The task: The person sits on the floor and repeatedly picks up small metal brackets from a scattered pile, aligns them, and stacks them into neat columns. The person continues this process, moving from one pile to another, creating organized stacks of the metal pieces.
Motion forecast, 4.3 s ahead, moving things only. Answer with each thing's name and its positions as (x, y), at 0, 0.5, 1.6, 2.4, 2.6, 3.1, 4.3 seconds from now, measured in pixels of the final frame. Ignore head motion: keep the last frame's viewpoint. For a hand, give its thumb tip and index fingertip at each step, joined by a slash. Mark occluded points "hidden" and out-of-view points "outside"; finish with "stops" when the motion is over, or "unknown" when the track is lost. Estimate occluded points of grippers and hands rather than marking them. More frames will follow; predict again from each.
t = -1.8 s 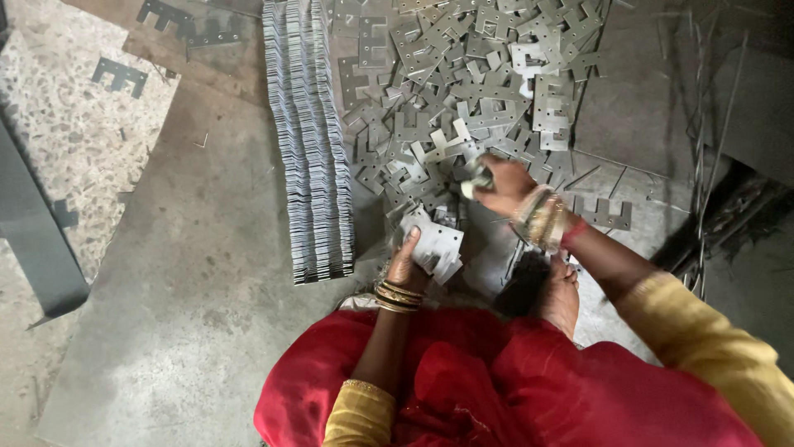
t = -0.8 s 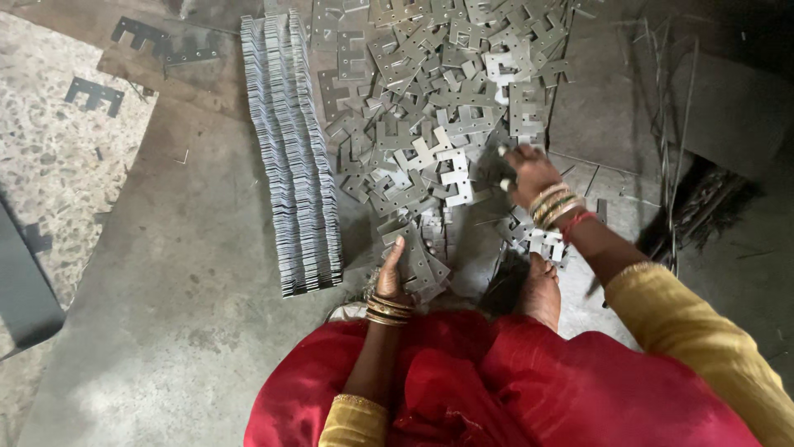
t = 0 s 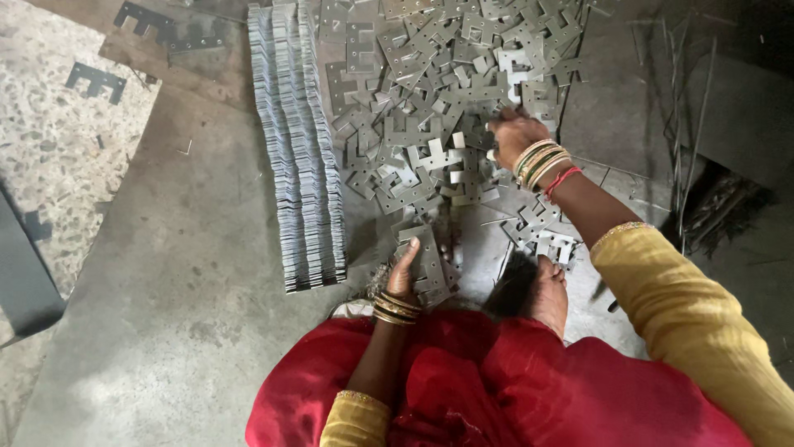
left hand: (414, 240)/(424, 238) (407, 233)/(425, 231) (395, 232)/(428, 235) (416, 240)/(437, 245) (420, 241)/(438, 241) (399, 237)/(423, 234) (406, 251)/(417, 239)
right hand: (499, 155)/(492, 132) (493, 169)/(479, 158) (469, 232)/(466, 224) (477, 215)/(466, 196) (484, 183)/(490, 161) (492, 180)/(469, 170) (440, 189)/(442, 168)

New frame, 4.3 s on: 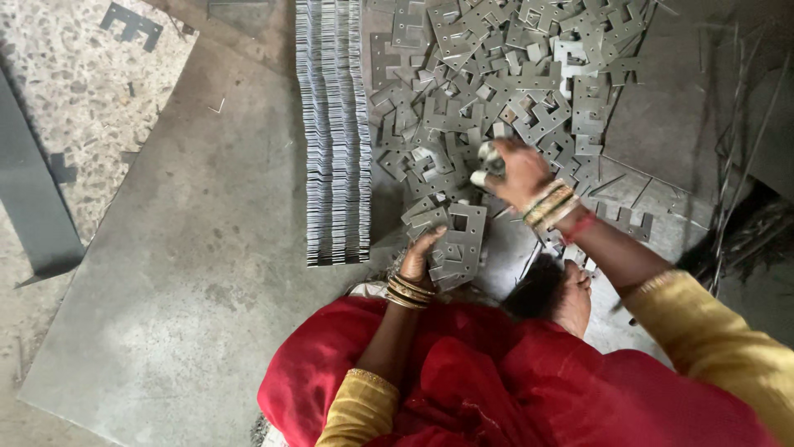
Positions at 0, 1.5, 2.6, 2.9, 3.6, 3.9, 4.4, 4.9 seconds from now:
bunch of E-shaped metal brackets: (450, 242) (436, 239) (422, 233) (421, 235) (418, 230) stops
left hand: (437, 234)/(448, 224) (424, 224)/(433, 212) (407, 224)/(416, 207) (415, 226)/(428, 219) (419, 223)/(434, 218) (409, 216)/(427, 205) (412, 226)/(428, 219) (416, 218)/(432, 212)
right hand: (481, 175)/(486, 154) (498, 244)/(501, 223) (479, 156)/(473, 146) (472, 123)/(452, 93) (455, 135)/(421, 114) (469, 133)/(457, 120) (477, 111)/(457, 86) (459, 162)/(457, 132)

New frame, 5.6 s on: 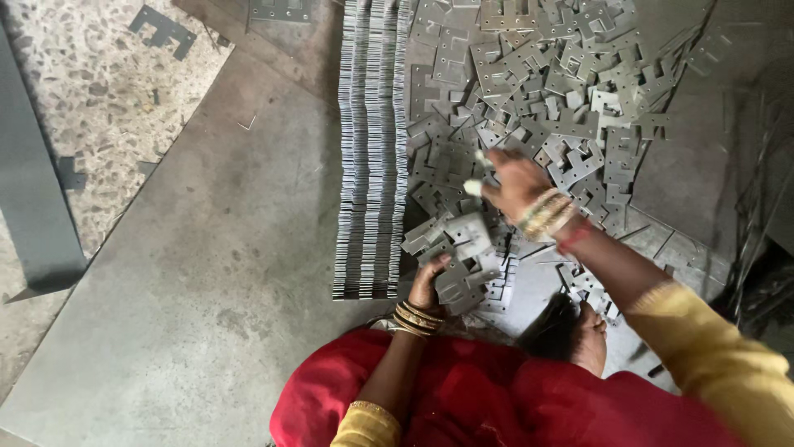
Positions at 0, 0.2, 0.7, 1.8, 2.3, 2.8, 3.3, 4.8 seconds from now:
bunch of E-shaped metal brackets: (455, 260) (452, 263) (446, 262) (443, 262) (474, 262) (506, 285) (480, 280) (478, 278)
left hand: (442, 262)/(456, 253) (438, 263)/(453, 257) (443, 254)/(451, 241) (436, 253)/(450, 250) (484, 276)/(480, 248) (500, 318)/(518, 271) (435, 250)/(446, 246) (462, 263)/(456, 239)
right hand: (481, 191)/(490, 161) (465, 169)/(470, 124) (484, 247)/(473, 225) (488, 233)/(492, 201) (512, 278)/(514, 230) (506, 309)/(509, 255) (494, 299)/(504, 255) (482, 308)/(504, 255)

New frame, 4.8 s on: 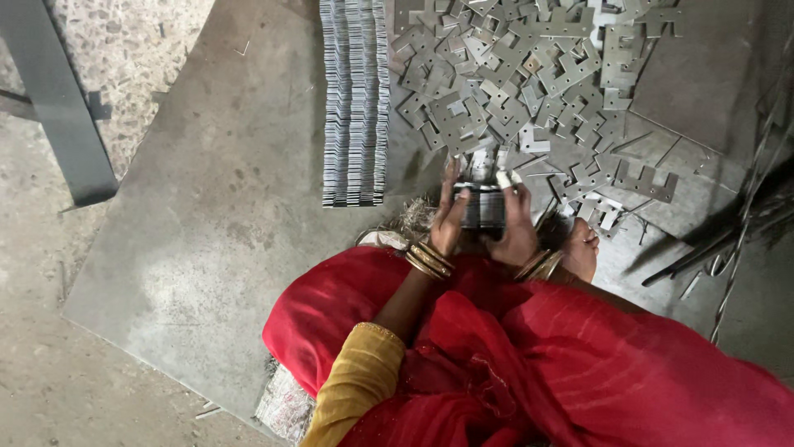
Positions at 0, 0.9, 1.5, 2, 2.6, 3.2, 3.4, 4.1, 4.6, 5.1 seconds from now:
bunch of E-shaped metal brackets: (481, 206) (484, 216) (486, 154) outside outside outside outside outside stops
small stack of E-shaped metal brackets: (484, 165) (484, 165) (484, 165) (484, 165) (484, 165) (484, 165) (484, 165) (454, 166) (466, 170) (466, 195)
left hand: (464, 190)/(461, 167) (467, 207)/(458, 175) (466, 149)/(463, 113) outside outside outside outside (457, 205)/(428, 141) (465, 185)/(446, 132) (456, 208)/(449, 166)
right hand: (485, 237)/(508, 179) (505, 237)/(493, 197) (496, 165)/(495, 125) outside outside outside outside (470, 207)/(488, 141) (472, 210)/(487, 142) (475, 218)/(481, 178)

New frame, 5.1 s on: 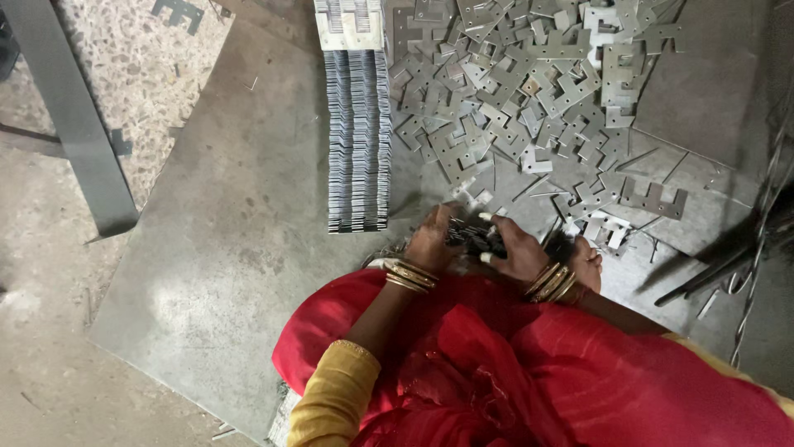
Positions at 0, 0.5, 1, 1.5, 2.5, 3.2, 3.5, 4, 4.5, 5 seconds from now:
small stack of E-shaped metal brackets: (473, 236) (480, 217) (484, 214) (426, 167) (346, 59) stops
handful of E-shaped metal brackets: hidden hidden hidden hidden (444, 98) (444, 201) (426, 215) (450, 211) (458, 215) (461, 215)
E-shaped metal bracket: hidden hidden hidden hidden hidden (475, 166) (474, 168) (479, 200) (480, 204) hidden
left hand: (465, 248)/(455, 206) (470, 180)/(456, 133) (479, 214)/(473, 188) (441, 171)/(434, 159) (422, 110)/(439, 91) (431, 203)/(444, 193) (417, 224)/(431, 212) (445, 215)/(436, 195) (446, 200)/(448, 195) (432, 188)/(460, 191)
right hand: (485, 258)/(488, 218) (496, 234)/(494, 207) (499, 230)/(503, 189) (515, 213)/(529, 175) (469, 136)/(475, 119) (491, 195)/(497, 188) (474, 185)/(490, 165) (494, 193)/(487, 174) (490, 201)/(489, 176) (586, 153)/(593, 117)

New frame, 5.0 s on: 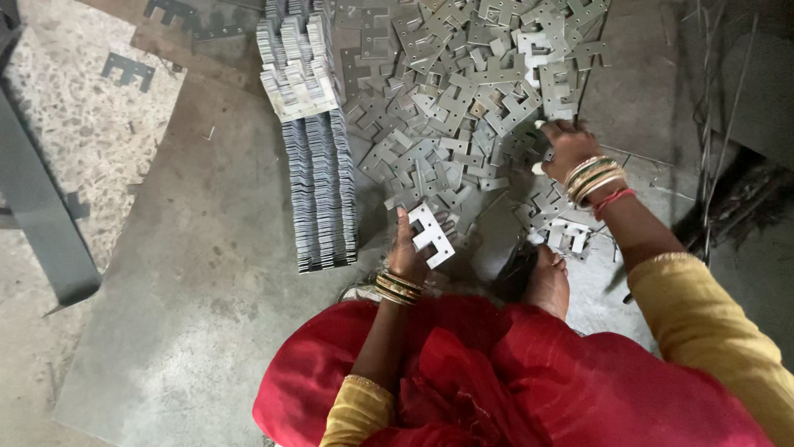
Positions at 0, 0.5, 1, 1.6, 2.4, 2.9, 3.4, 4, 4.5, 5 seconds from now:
handful of E-shaped metal brackets: (429, 236) (441, 245) (440, 244) (446, 245) (433, 253) (425, 235) (423, 238) (423, 243) (424, 239) (418, 246)
left hand: (397, 212)/(426, 211) (439, 227)/(443, 232) (441, 228)/(449, 228) (434, 222)/(443, 224) (435, 226)/(438, 223) (423, 226)/(427, 220) (421, 223)/(425, 222) (429, 231)/(426, 224) (424, 230)/(412, 227) (388, 220)/(420, 221)
right hand: (540, 164)/(542, 130) (531, 187)/(530, 157) (522, 191)/(526, 156) (516, 200)/(505, 184) (523, 158)/(505, 127) (501, 151)/(495, 132) (481, 211)/(497, 178) (507, 169)/(498, 137) (483, 188)/(499, 168) (464, 204)/(450, 187)

